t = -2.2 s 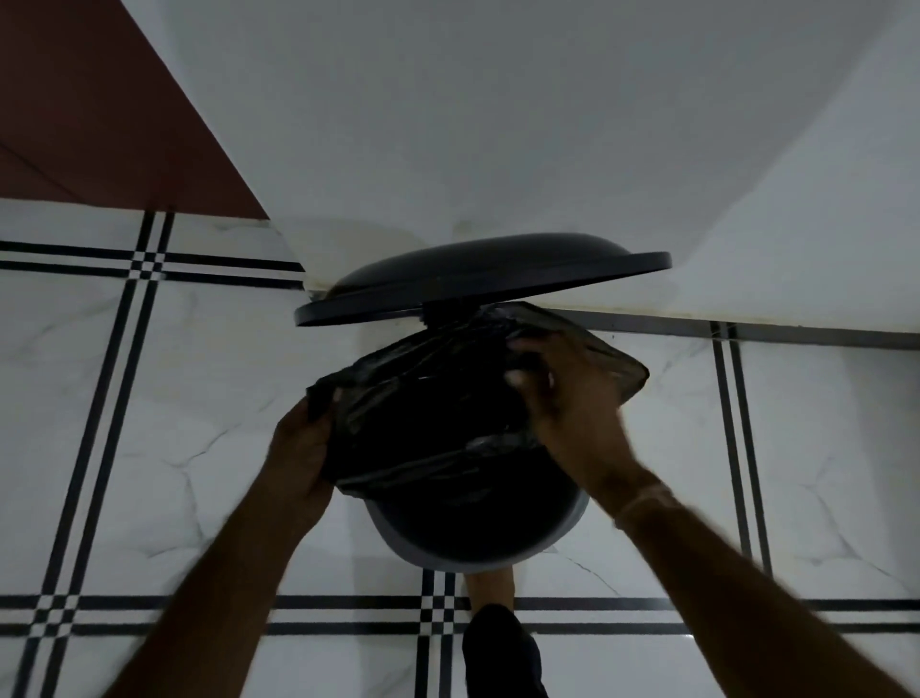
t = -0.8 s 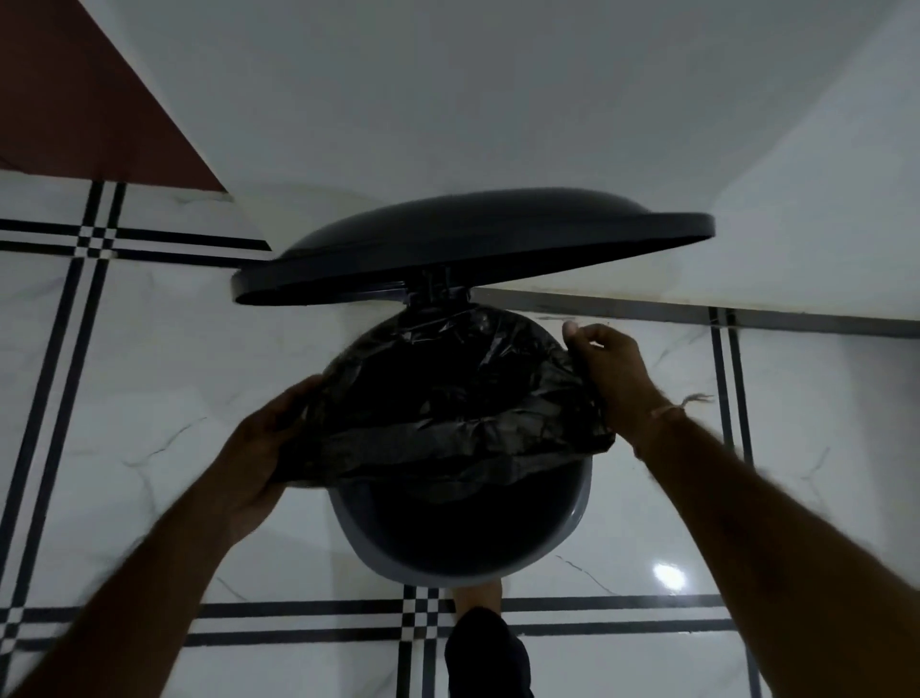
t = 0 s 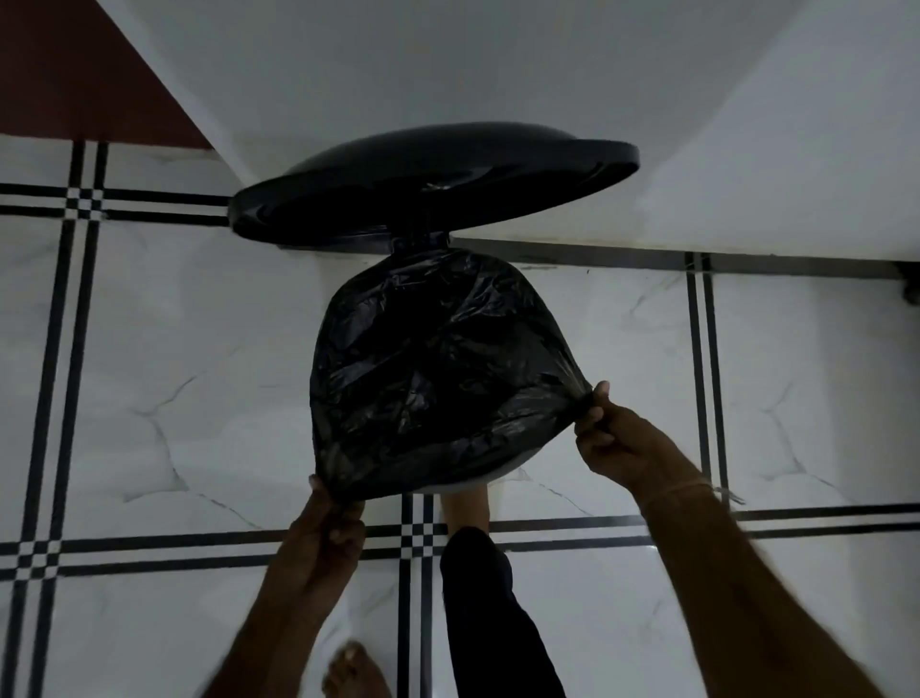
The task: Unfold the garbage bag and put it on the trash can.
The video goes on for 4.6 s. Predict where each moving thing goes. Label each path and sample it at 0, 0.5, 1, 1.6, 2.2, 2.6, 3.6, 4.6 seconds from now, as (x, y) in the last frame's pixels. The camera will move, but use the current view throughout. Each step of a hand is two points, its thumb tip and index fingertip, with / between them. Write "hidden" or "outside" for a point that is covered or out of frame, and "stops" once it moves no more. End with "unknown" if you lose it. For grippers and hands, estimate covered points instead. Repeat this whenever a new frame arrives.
left hand: (329, 483)/(342, 463) (367, 477)/(374, 463) (309, 421)/(359, 421) (325, 423)/(360, 401) (317, 423)/(360, 400) (346, 446)/(366, 430) (348, 438)/(363, 425) (348, 441)/(368, 435)
right hand: (583, 383)/(592, 389) (603, 376)/(552, 406) (586, 366)/(528, 379) (395, 357)/(415, 348) (434, 374)/(434, 357) (571, 381)/(557, 401) (573, 386)/(549, 381) (570, 376)/(543, 383)

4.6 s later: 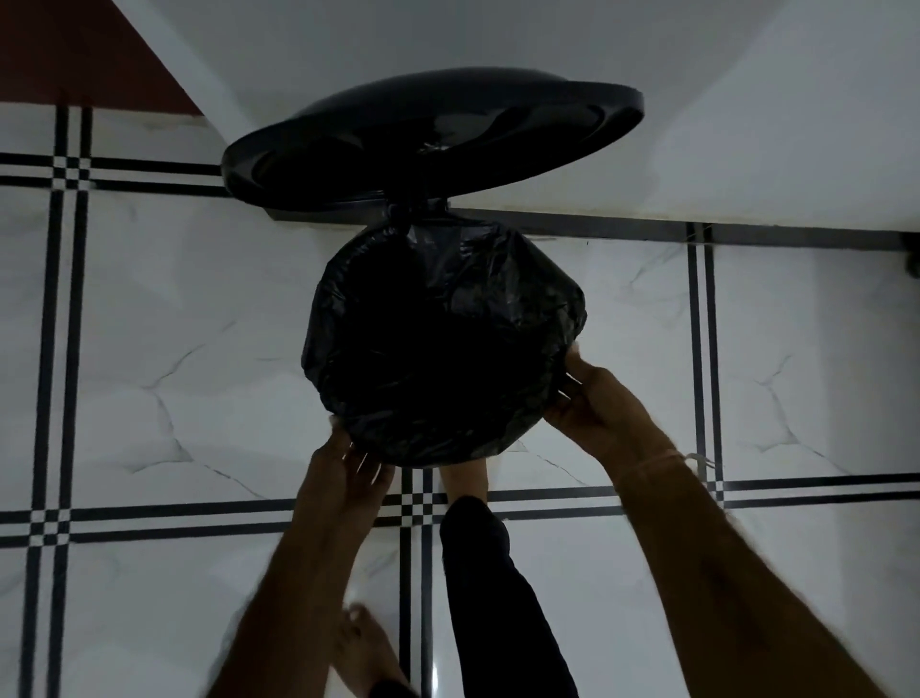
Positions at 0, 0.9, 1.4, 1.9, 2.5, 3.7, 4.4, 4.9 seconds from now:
left hand: (346, 410)/(366, 405) (310, 367)/(338, 371) (318, 360)/(319, 347) (304, 332)/(330, 324) (315, 244)/(341, 259) (304, 261)/(334, 293) (315, 366)/(333, 378) (321, 373)/(341, 380)
right hand: (567, 346)/(540, 354) (568, 309)/(549, 336) (565, 297)/(547, 306) (549, 267)/(531, 293) (514, 204)/(503, 231) (514, 200)/(506, 252) (566, 307)/(542, 336) (563, 327)/(538, 341)

